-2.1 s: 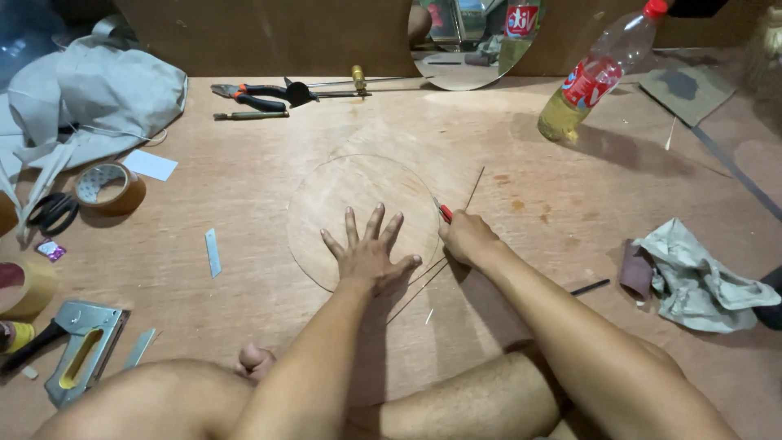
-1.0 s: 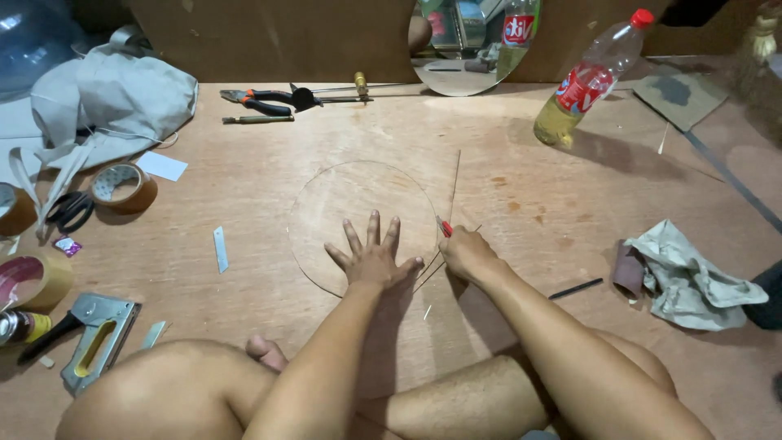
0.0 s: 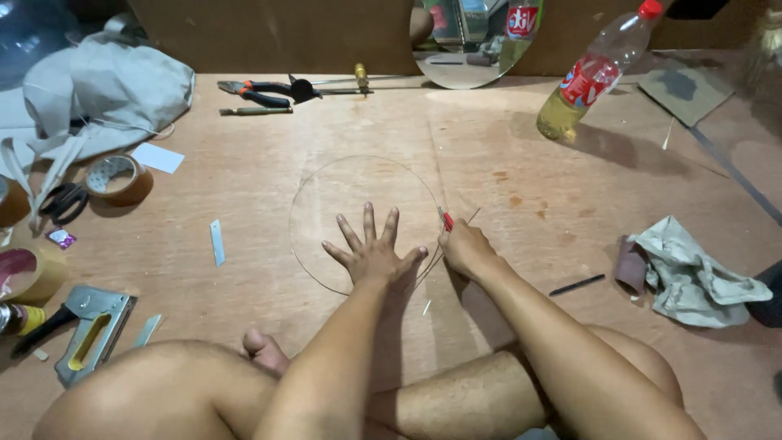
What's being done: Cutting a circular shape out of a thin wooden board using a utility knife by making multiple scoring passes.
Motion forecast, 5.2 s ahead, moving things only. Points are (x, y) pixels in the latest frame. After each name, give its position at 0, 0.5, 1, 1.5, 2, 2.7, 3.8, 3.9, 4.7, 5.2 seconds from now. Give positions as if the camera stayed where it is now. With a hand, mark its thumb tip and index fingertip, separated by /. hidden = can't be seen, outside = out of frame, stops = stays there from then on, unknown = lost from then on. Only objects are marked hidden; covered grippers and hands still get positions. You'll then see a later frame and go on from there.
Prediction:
red utility knife: (447, 221) (452, 237) (473, 249) (527, 221) stops
round plywood disc: (367, 226) (370, 226) (366, 230) (371, 224) (395, 224) (390, 229) (383, 241) (390, 245) (399, 202) (374, 210)
curved plywood corner offcut: (408, 141) (414, 141) (400, 139) (397, 135) (488, 171) (489, 184) hidden hidden hidden hidden
left hand: (420, 249)/(394, 212) (423, 251)/(398, 212) (423, 251)/(392, 212) (344, 220)/(302, 238) (329, 158)/(333, 186) (351, 169)/(328, 187) (363, 167)/(328, 190) (374, 169)/(340, 191) (341, 136)/(309, 123) (365, 169)/(335, 150)
right hand: (442, 235)/(454, 235) (442, 253)/(457, 255) (466, 262)/(476, 273) (437, 225)/(442, 211) (504, 181)/(507, 193) (500, 186)/(492, 193) (753, 188)/(717, 191) (695, 181)/(655, 181) (490, 202)/(485, 193) (426, 257)/(427, 252)

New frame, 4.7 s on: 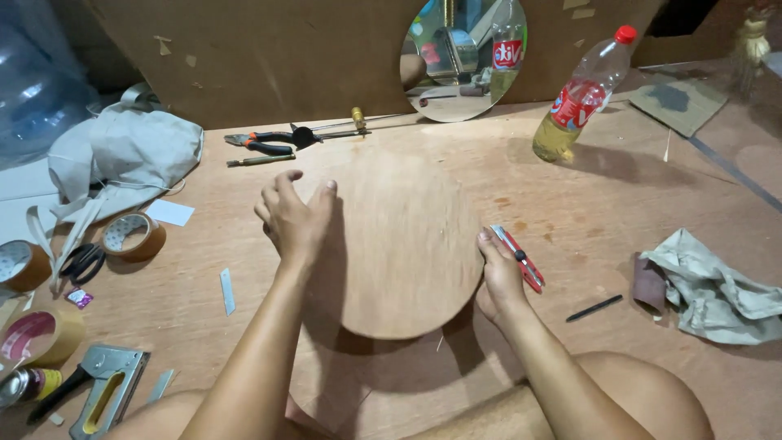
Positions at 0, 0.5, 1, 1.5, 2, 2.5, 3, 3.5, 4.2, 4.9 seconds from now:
red utility knife: (519, 258) (519, 258) (511, 251) (453, 236) (431, 234) (434, 247) (436, 259) (437, 271) (431, 282) (441, 230)
round plywood disc: (393, 244) (370, 253) (364, 256) stops
left hand: (331, 186)/(300, 177) (358, 215)/(328, 198) (416, 302)/(416, 268) (416, 298)/(415, 265) (416, 300)/(415, 266) (415, 298)/(415, 265) (416, 298)/(415, 266) (418, 296)/(416, 264) (417, 285)/(413, 256) (414, 312)/(412, 265)
right hand: (485, 237)/(479, 227) (426, 296)/(427, 291) (505, 269)/(522, 253) (454, 245)/(457, 243) (434, 245)/(445, 247) (435, 257)/(449, 262) (438, 272)/(453, 274) (437, 281)/(451, 284) (428, 294)/(446, 295) (439, 243)/(443, 248)

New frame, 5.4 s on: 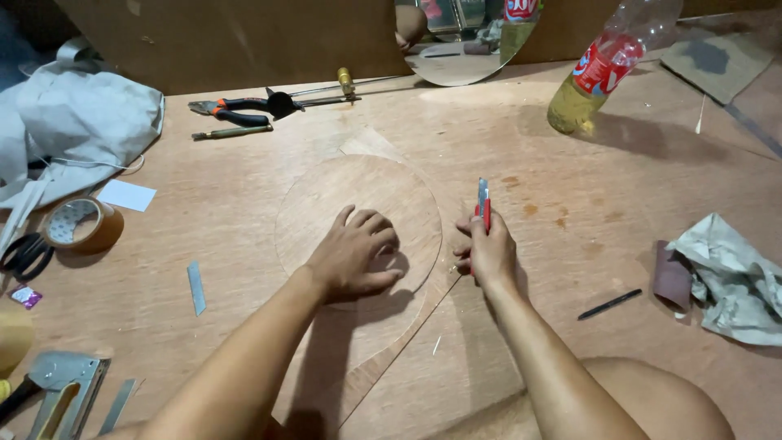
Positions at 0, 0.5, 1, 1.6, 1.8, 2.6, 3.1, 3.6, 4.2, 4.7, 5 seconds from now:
red utility knife: (484, 213) (456, 230) (451, 239) (465, 266) (486, 222) (463, 220) (451, 227) (450, 236) (475, 230) (454, 230) (451, 234)
round plywood disc: (358, 230) (357, 236) (356, 247) stops
left hand: (397, 279)/(388, 252) (428, 273)/(425, 228) (426, 277)/(424, 234) (428, 277)/(425, 233) (425, 276)/(425, 237) (428, 272)/(422, 221) (428, 273)/(424, 222) (428, 269)/(423, 221) (431, 273)/(426, 222) stops
right hand: (476, 219)/(474, 217) (449, 241)/(454, 247) (442, 253)/(449, 258) (457, 281)/(467, 288) (474, 234)/(471, 242) (458, 227)/(458, 240) (445, 242)/(452, 249) (440, 251)/(451, 261) (470, 220)/(462, 226) (446, 241)/(453, 255) (441, 248)/(451, 258)

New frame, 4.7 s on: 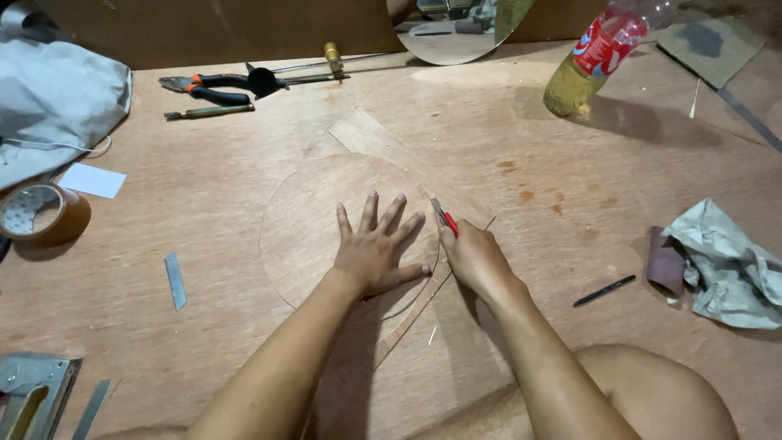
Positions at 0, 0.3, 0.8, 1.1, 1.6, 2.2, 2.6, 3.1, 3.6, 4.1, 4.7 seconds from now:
red utility knife: (448, 221) (446, 226) (460, 216) (453, 228) (451, 233) (452, 242) (481, 239) (483, 202) (467, 215) (455, 218) (471, 245)
round plywood disc: (348, 236) (347, 234) (350, 237) (350, 236) (350, 236) (350, 238) (349, 237) (358, 224) stops
left hand: (424, 269)/(422, 217) (425, 267)/(421, 217) (424, 269)/(423, 216) (426, 269)/(423, 215) (425, 268)/(423, 214) (427, 268)/(422, 216) (429, 269)/(423, 216) (415, 262)/(419, 225) (423, 265)/(414, 206) stops
right hand: (441, 233)/(447, 247) (435, 241)/(445, 250) (450, 230)/(457, 241) (442, 239)/(452, 250) (437, 246)/(448, 255) (438, 257)/(448, 263) (474, 246)/(470, 263) (475, 201)/(464, 208) (457, 224)/(458, 241) (444, 229)/(452, 239) (471, 257)/(469, 277)

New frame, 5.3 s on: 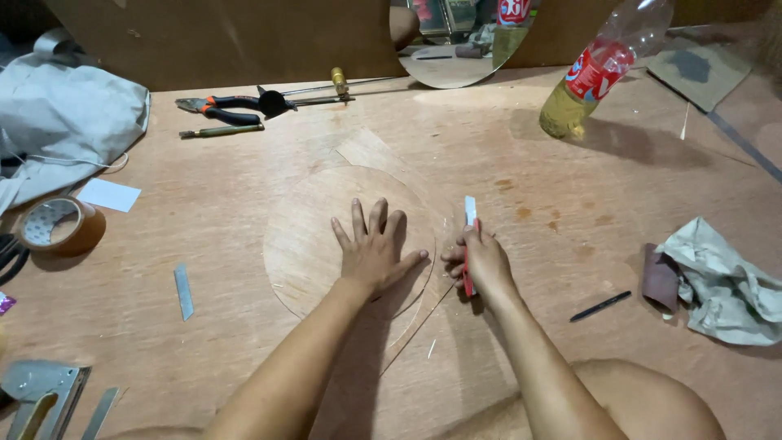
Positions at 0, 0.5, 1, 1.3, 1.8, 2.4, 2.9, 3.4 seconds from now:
red utility knife: (470, 242) (481, 239) (459, 242) (478, 271) (469, 251) (452, 231) (451, 247) (471, 237)
round plywood disc: (349, 246) (367, 252) (363, 249) (362, 250) (357, 239) (356, 237) (355, 240) (357, 245)
left hand: (422, 252)/(402, 214) (426, 292)/(420, 224) (427, 285)/(413, 220) (426, 285)/(412, 222) (417, 244)/(387, 199) (427, 265)/(414, 216) (424, 266)/(412, 218) (424, 283)/(418, 231)
right hand: (465, 232)/(459, 243) (476, 226)/(468, 236) (444, 253)/(456, 265) (479, 280)/(488, 314) (461, 244)/(455, 251) (441, 241)/(451, 252) (442, 259)/(454, 270) (464, 227)/(459, 239)

